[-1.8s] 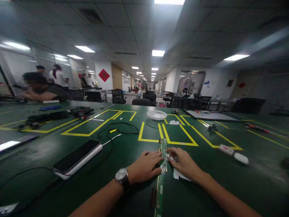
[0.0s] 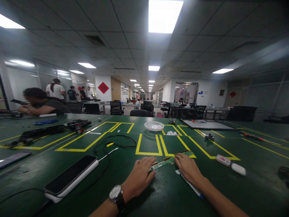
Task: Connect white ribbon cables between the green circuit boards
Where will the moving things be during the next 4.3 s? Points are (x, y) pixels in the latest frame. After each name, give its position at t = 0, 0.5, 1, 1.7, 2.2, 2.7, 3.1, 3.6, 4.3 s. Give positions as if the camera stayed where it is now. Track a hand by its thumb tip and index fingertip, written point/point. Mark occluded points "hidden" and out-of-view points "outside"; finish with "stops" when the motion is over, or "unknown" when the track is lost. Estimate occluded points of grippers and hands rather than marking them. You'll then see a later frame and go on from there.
long green circuit board: (163, 163) (164, 163) (163, 167) (157, 187) stops
white ribbon cable: (190, 184) (190, 184) (190, 184) (193, 186) (179, 195) (177, 196) (177, 193) (176, 194) (173, 193)
left hand: (155, 173)/(158, 160) (156, 174)/(158, 162) (156, 171)/(157, 159) (158, 185)/(165, 174) (159, 184)/(164, 173) (159, 185)/(164, 173) (157, 185)/(166, 175) (157, 184)/(166, 173) (158, 185)/(165, 173)
right hand: (175, 158)/(173, 158) (176, 163)/(174, 157) (173, 165)/(170, 160) (181, 167)/(181, 164) (169, 174)/(170, 173) (166, 174)/(167, 173) (165, 175)/(165, 173) stops

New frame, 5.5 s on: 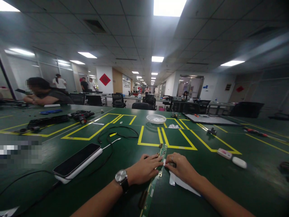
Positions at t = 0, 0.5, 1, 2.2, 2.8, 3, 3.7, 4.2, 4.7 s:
long green circuit board: (157, 174) (157, 173) (164, 156) (169, 151) (160, 168) (161, 171) (161, 173) stops
white ribbon cable: (181, 183) (183, 177) (183, 177) (183, 177) (183, 177) (184, 177) (186, 179) (183, 181) (182, 182)
left hand: (159, 172)/(169, 164) (155, 157)/(159, 150) (155, 157)/(159, 150) (157, 162)/(160, 155) (157, 165)/(161, 159) (159, 174)/(166, 164) (159, 175)/(166, 167) (159, 175)/(167, 166) (162, 179)/(168, 166)
right hand: (166, 165)/(165, 165) (165, 161)/(158, 162) (177, 149)/(175, 151) (184, 150)/(181, 147) (167, 167)/(160, 160) (177, 155)/(174, 153) (174, 161)/(176, 160) (171, 162)/(173, 161) (170, 162)/(173, 161)

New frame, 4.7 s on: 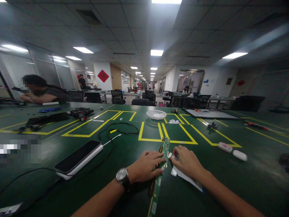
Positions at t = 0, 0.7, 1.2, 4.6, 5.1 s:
long green circuit board: (162, 168) (162, 168) (162, 165) (160, 158) (165, 154)
left hand: (163, 173)/(169, 161) (162, 173)/(169, 162) (156, 154)/(157, 143) (160, 150)/(159, 141) (164, 165)/(166, 154)

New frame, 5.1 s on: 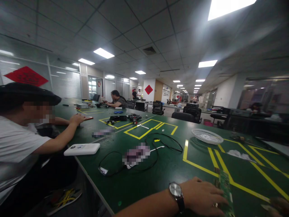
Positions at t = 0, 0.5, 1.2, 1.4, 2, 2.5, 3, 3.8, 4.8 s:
long green circuit board: (227, 202) (224, 211) outside outside outside outside (219, 214) (227, 192) (219, 200)
left hand: outside/(230, 203) (227, 215)/(225, 200) (226, 212)/(227, 200) (226, 212)/(229, 201) (225, 213)/(230, 203) (221, 211)/(228, 203) (221, 212)/(230, 204) (218, 193)/(221, 186) (217, 193)/(218, 188)

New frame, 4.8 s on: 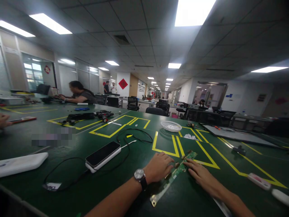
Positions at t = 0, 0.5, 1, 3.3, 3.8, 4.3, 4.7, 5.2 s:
long green circuit board: (176, 172) (179, 184) (178, 187) (180, 167) (185, 165) (185, 165) (180, 182) (181, 187)
white ribbon cable: (221, 206) (215, 198) (209, 200) hidden hidden (208, 181) (208, 181) (221, 201)
left hand: (174, 168)/(175, 164) (178, 182)/(184, 172) (178, 181)/(183, 174) (179, 170)/(177, 163) (181, 175)/(179, 164) (180, 173)/(178, 164) (178, 180)/(181, 168) (183, 188)/(184, 173)
right hand: (188, 169)/(183, 164) (198, 170)/(197, 167) (191, 174)/(188, 171) unknown

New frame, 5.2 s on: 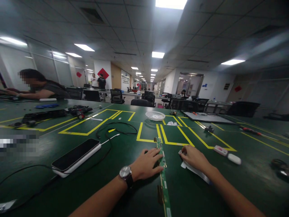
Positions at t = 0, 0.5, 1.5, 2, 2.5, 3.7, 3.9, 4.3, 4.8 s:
long green circuit board: (163, 169) (162, 170) (162, 171) (161, 172) (160, 170) (162, 155) (161, 155) (159, 163) (162, 172)
white ribbon cable: (194, 171) (185, 175) (176, 171) (176, 170) (175, 169) (182, 164) (182, 164) (187, 166) (193, 170)
left hand: (164, 169)/(165, 156) (164, 172)/(166, 158) (164, 173)/(166, 158) (162, 172)/(165, 158) (162, 172)/(165, 158) (157, 154)/(158, 148) (158, 155)/(158, 148) (158, 155)/(159, 149) (163, 173)/(163, 156)
right hand: (181, 153)/(182, 153) (171, 159)/(169, 158) (168, 157)/(166, 156) (168, 158)/(166, 157) (167, 157)/(166, 158) (177, 151)/(174, 145) (178, 150)/(175, 145) (170, 156)/(165, 149) (180, 153)/(181, 150)

